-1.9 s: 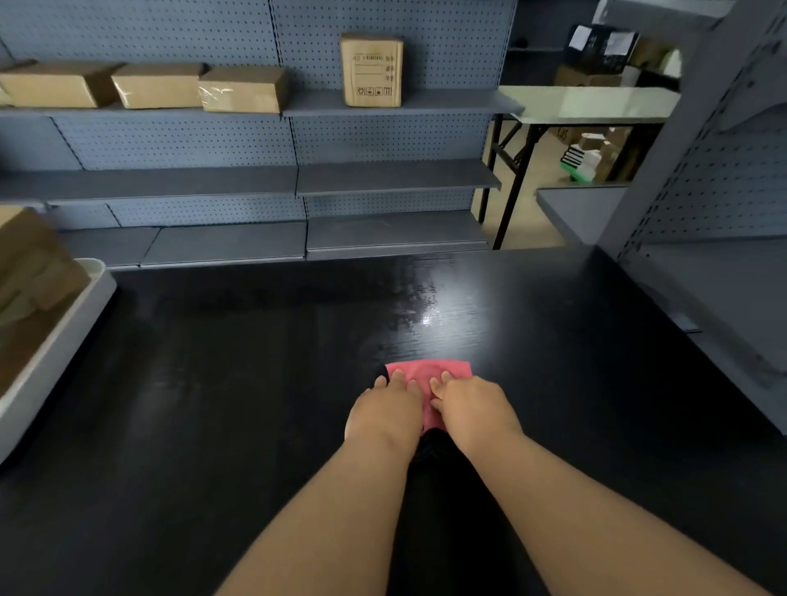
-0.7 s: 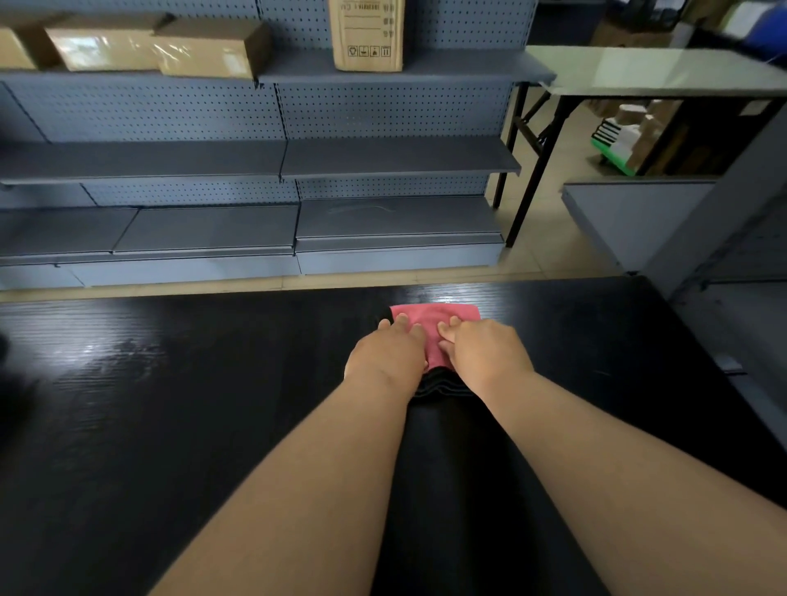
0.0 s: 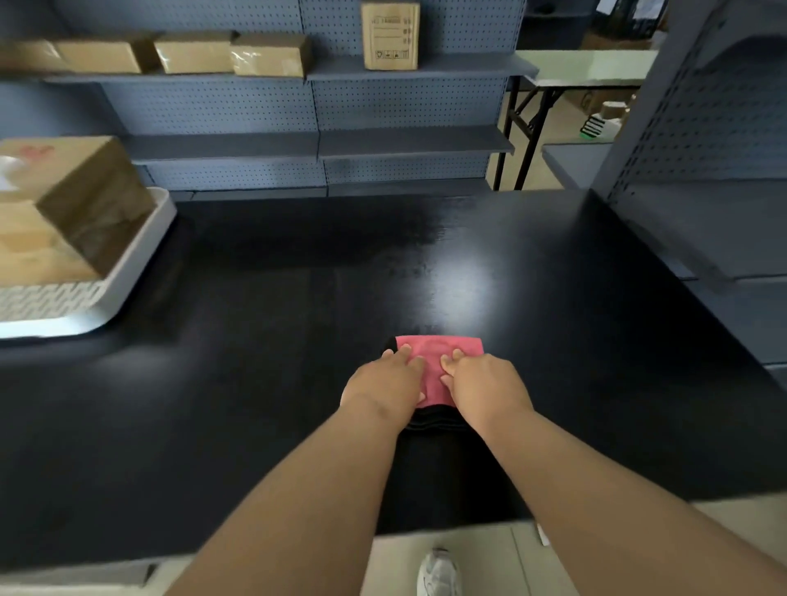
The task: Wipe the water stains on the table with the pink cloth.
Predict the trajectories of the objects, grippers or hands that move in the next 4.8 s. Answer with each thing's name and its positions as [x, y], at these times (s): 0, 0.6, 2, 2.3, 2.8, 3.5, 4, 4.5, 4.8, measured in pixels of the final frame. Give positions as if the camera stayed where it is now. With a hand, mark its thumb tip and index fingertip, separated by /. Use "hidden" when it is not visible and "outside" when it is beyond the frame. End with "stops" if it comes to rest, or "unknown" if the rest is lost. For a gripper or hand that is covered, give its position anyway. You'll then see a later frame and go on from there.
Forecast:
pink cloth with black edge: [437, 371] [374, 467] [450, 234] [440, 205] [439, 205] [404, 302] [310, 412] [354, 436] [361, 396]
left hand: [416, 385]/[418, 353] [344, 491]/[353, 442] [439, 238]/[440, 221] [432, 209]/[430, 194] [430, 208]/[428, 193] [389, 312]/[390, 287] [286, 435]/[294, 393] [326, 459]/[333, 419] [338, 414]/[346, 379]
right hand: [447, 367]/[442, 347] [387, 463]/[385, 435] [455, 225]/[454, 222] [446, 195]/[444, 194] [450, 195]/[446, 196] [416, 290]/[416, 288] [332, 409]/[323, 376] [365, 431]/[369, 411] [369, 389]/[377, 376]

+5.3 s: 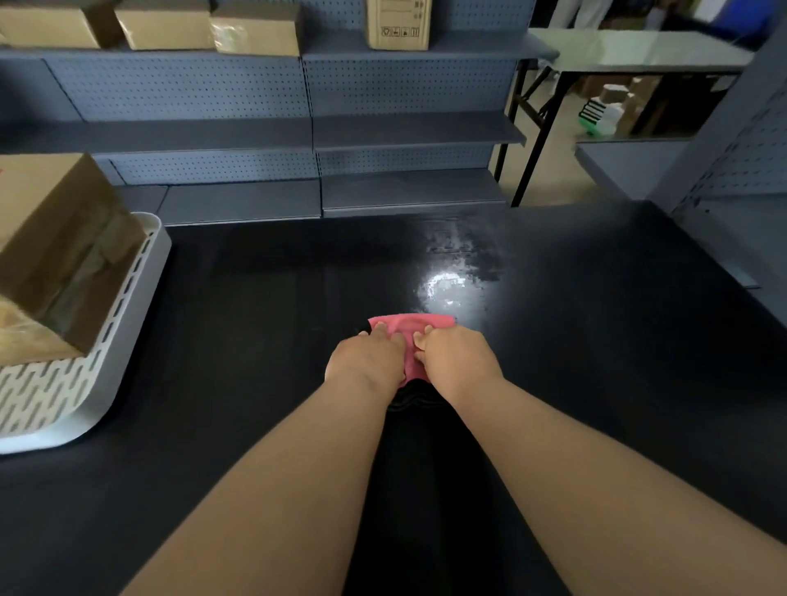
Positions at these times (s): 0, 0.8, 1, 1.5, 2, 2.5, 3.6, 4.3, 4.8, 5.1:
pink cloth with black edge: [412, 349] [376, 236] [377, 244] [302, 342] [66, 568] outside [226, 530] outside outside outside
left hand: [392, 364]/[395, 332] [365, 247]/[362, 229] [361, 255]/[357, 240] [280, 362]/[283, 327] outside/[64, 551] outside/[136, 591] [165, 472]/[174, 457] outside outside outside
right hand: [428, 340]/[421, 327] [392, 226]/[386, 222] [391, 235]/[383, 231] [324, 341]/[313, 318] [94, 561]/[84, 500] outside/[166, 567] [241, 465]/[254, 444] outside outside outside

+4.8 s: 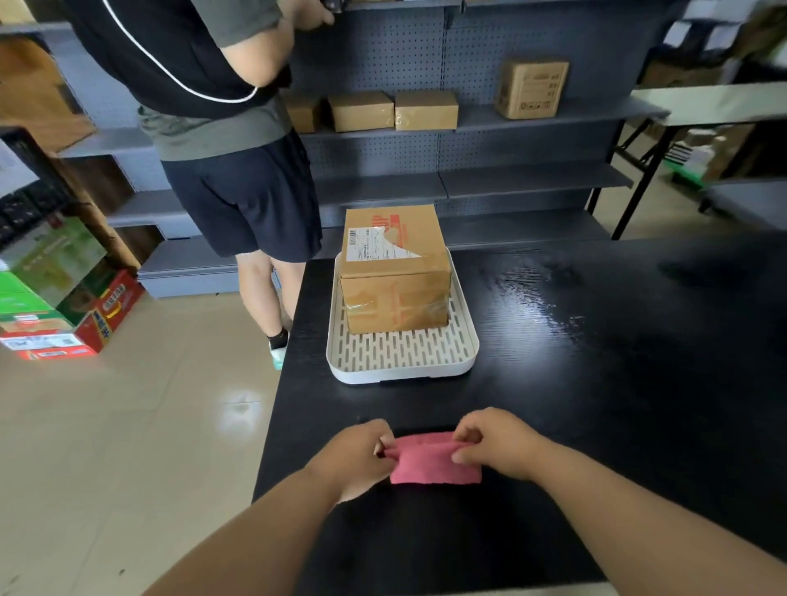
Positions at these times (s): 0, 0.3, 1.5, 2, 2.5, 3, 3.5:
pink cloth with black edge: [432, 458] [433, 442] [430, 449] [431, 456] [428, 459] [424, 392] [414, 340]
left hand: [396, 450]/[394, 451] [395, 420]/[389, 416] [412, 468]/[426, 423] [408, 479]/[426, 429] [405, 474]/[425, 430] [401, 405]/[422, 363] [394, 353]/[409, 319]
right hand: [447, 459]/[447, 444] [449, 417]/[452, 409] [445, 469]/[428, 427] [451, 475]/[423, 431] [451, 471]/[427, 437] [447, 406]/[424, 371] [432, 345]/[413, 319]

